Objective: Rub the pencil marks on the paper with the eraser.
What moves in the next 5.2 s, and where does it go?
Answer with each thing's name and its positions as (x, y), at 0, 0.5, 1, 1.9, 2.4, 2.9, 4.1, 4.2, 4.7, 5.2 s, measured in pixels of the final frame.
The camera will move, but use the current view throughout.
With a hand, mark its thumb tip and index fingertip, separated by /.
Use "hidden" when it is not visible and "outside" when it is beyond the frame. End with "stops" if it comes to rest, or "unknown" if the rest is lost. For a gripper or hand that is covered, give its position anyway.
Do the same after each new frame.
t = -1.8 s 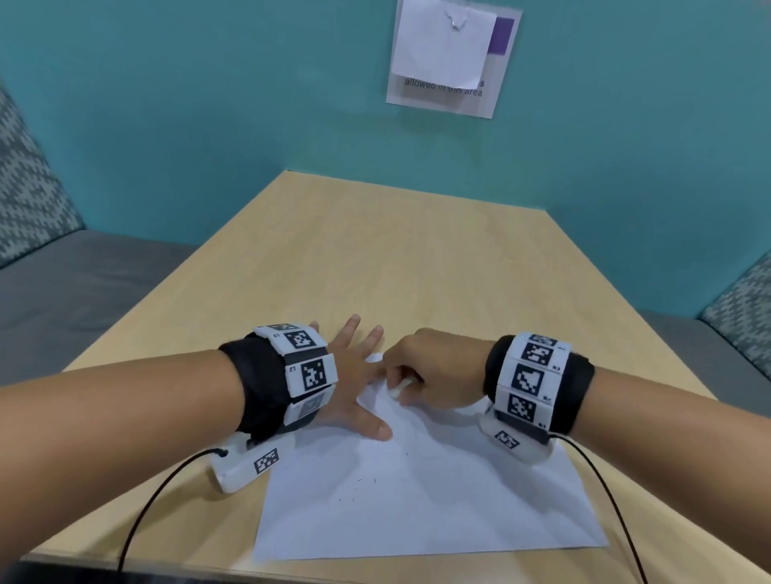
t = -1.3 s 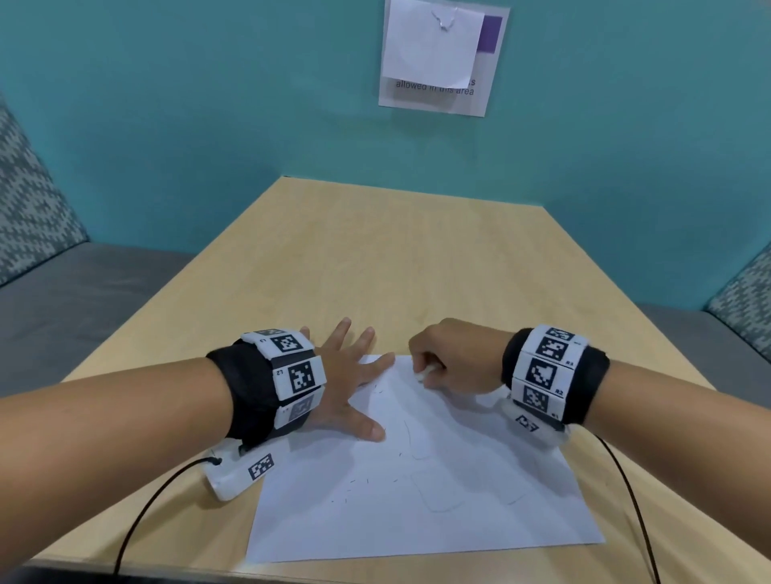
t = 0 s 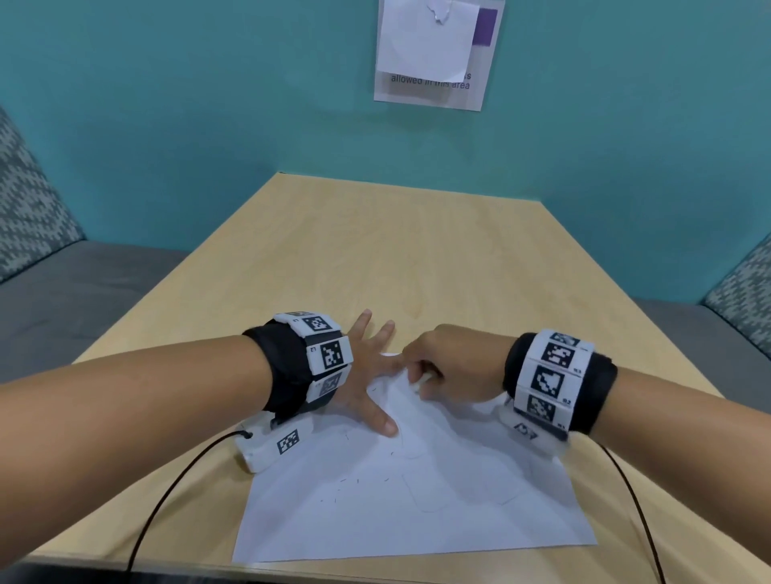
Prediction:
small white eraser: (420, 382) (427, 380) (431, 380) (432, 378) (425, 401) (436, 381) (435, 400) (440, 397) (443, 409) (439, 403)
left hand: (393, 435)/(423, 352) (393, 435)/(419, 348) (389, 438)/(416, 348) (406, 437)/(432, 360) (406, 435)/(436, 353) (405, 436)/(434, 350) (423, 434)/(443, 368) (423, 434)/(445, 364) (425, 431)/(452, 352) (423, 431)/(447, 355)
right hand: (423, 384)/(421, 385) (429, 383)/(423, 379) (432, 380)/(428, 384) (431, 382)/(427, 378) (428, 403)/(422, 400) (439, 384)/(438, 384) (435, 406)/(433, 403) (440, 400)/(437, 395) (446, 410)/(444, 409) (442, 400)/(444, 401)

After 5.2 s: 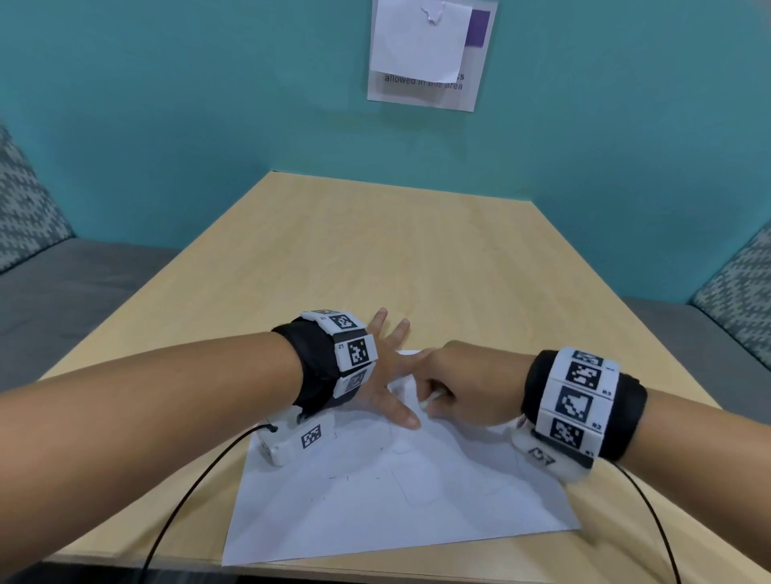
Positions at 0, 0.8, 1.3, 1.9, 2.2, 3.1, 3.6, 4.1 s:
small white eraser: (429, 400) (411, 395) (409, 393) (415, 405) (418, 414) (429, 407) (434, 398) (434, 406)
left hand: (413, 427)/(438, 352) (382, 465)/(409, 362) (381, 463)/(411, 369) (381, 463)/(403, 360) (380, 463)/(400, 361) (381, 463)/(401, 362) (391, 458)/(418, 363) (402, 467)/(439, 374)
right hand: (432, 396)/(434, 398) (411, 398)/(410, 397) (411, 395)/(402, 395) (415, 408)/(410, 408) (415, 419)/(412, 412) (434, 407)/(436, 414) (435, 399)/(435, 400) (437, 404)/(439, 409)

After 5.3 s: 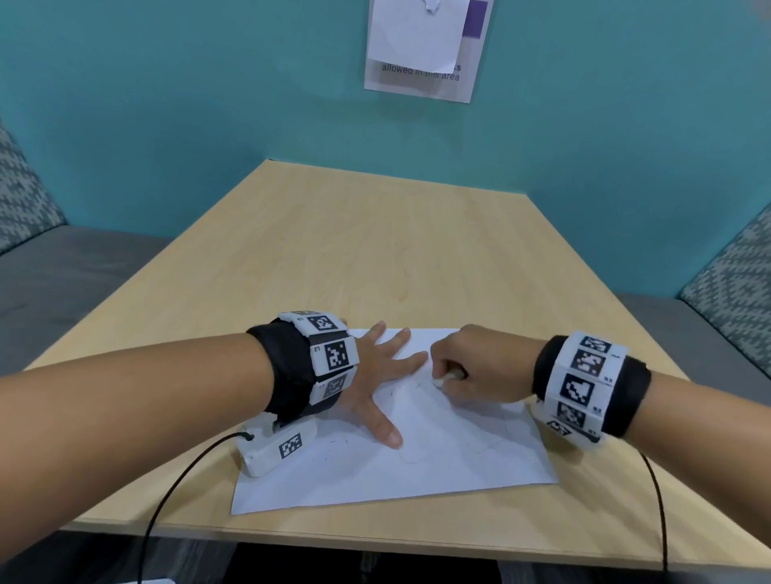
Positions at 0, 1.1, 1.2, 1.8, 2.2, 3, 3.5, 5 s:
small white eraser: (442, 379) (442, 391) (448, 386) (442, 397) (441, 395) (448, 385) (421, 404) (439, 405)
left hand: (395, 445)/(427, 349) (417, 441)/(448, 359) (417, 442)/(449, 358) (417, 441)/(448, 360) (417, 440)/(445, 356) (388, 456)/(422, 361) (385, 471)/(423, 372) (386, 470)/(416, 368)
right hand: (449, 380)/(447, 384) (447, 390)/(444, 398) (453, 384)/(452, 389) (445, 395)/(444, 402) (445, 396)/(436, 399) (446, 389)/(444, 384) (422, 404)/(420, 406) (441, 408)/(438, 411)

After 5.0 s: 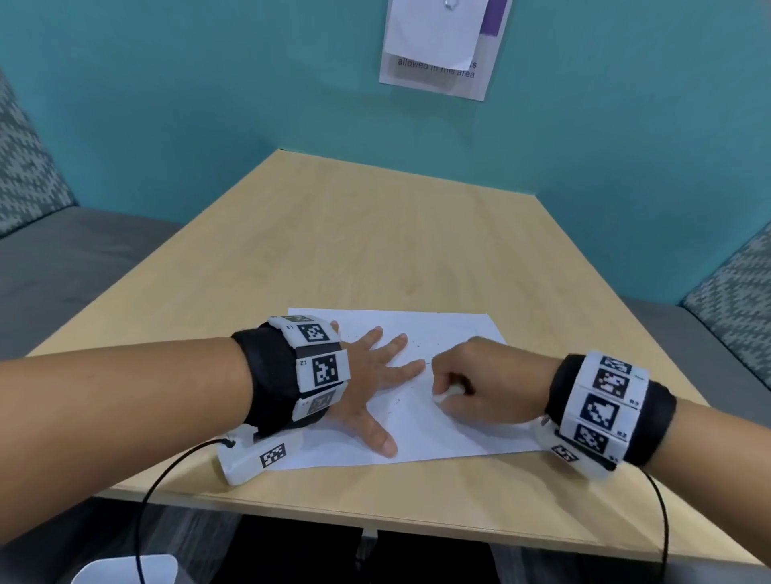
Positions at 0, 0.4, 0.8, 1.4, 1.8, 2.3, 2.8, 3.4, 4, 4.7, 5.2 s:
small white eraser: (446, 394) (430, 430) (449, 391) (432, 441) (456, 398) (444, 426) (461, 392) (435, 431) (449, 413) (466, 391) (443, 345)
white paper sheet with pencil marks: (395, 384) (394, 384) (393, 383) (400, 391) (400, 389) (398, 388) (390, 381) (385, 381) (383, 381) (378, 385) (347, 413)
left hand: (391, 454)/(423, 358) (387, 455)/(422, 359) (388, 454)/(437, 365) (397, 463)/(451, 378) (399, 459)/(455, 367) (397, 457)/(455, 369) (404, 446)/(451, 363) (414, 449)/(459, 377) (412, 447)/(462, 371) (405, 454)/(457, 369) (403, 399)/(421, 317)
right hand: (447, 397)/(445, 400) (432, 433)/(429, 435) (451, 392)/(448, 396) (436, 446)/(434, 445) (457, 404)/(455, 405) (448, 425)/(445, 427) (459, 396)/(458, 394) (438, 438)/(440, 441) (451, 412)/(450, 414) (461, 394)/(458, 392) (438, 347)/(439, 344)

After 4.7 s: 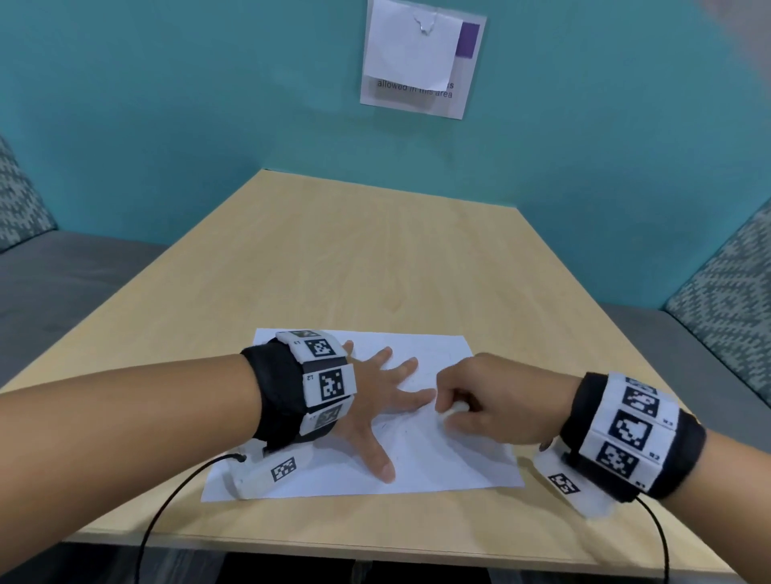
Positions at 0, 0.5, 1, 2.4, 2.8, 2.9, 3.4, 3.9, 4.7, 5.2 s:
small white eraser: (451, 411) (427, 363) (405, 371) (405, 387) (425, 362) (429, 356) (427, 359) (416, 371) (412, 389) (433, 360)
white paper sheet with pencil marks: (363, 407) (331, 438) stops
left hand: (391, 478)/(442, 388) (388, 421)/(405, 336) (389, 426)/(409, 350) (387, 427)/(407, 345) (386, 427)/(402, 348) (386, 427)/(400, 348) (398, 420)/(429, 345) (399, 421)/(420, 352) (399, 421)/(423, 348) (398, 422)/(420, 344)
right hand: (445, 414)/(442, 411) (422, 366)/(423, 363) (402, 374)/(405, 372) (407, 391)/(404, 399) (422, 367)/(421, 368) (427, 359)/(428, 359) (423, 363)/(427, 360) (414, 377)/(416, 374) (413, 393)/(411, 394) (432, 365)/(431, 363)

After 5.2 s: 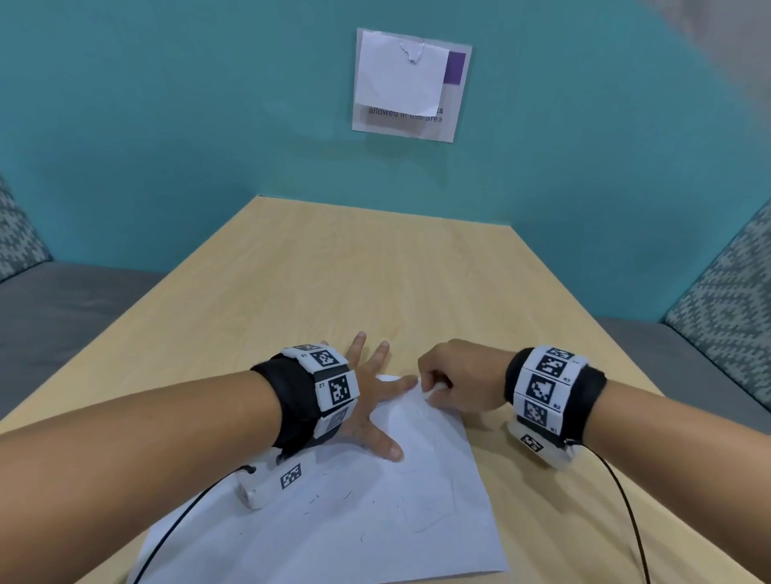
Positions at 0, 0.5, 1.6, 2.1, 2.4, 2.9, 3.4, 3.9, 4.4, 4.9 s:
small white eraser: (432, 390) (436, 392) (427, 424) (432, 411) (425, 419) (405, 426) (397, 461) (419, 427) (415, 440) (410, 464)
left hand: (398, 458)/(418, 373) (415, 446)/(438, 373) (414, 455)/(437, 379) (414, 459)/(434, 375) (384, 486)/(412, 385) (382, 486)/(412, 394) (383, 487)/(409, 388) (382, 489)/(409, 384) stops
right hand: (432, 395)/(430, 393) (434, 395)/(434, 394) (428, 429)/(425, 426) (436, 411)/(434, 412) (425, 422)/(422, 420) (409, 424)/(408, 428) (399, 460)/(413, 471) (421, 426)/(425, 432) (418, 441)/(414, 441) (410, 465)/(405, 465)

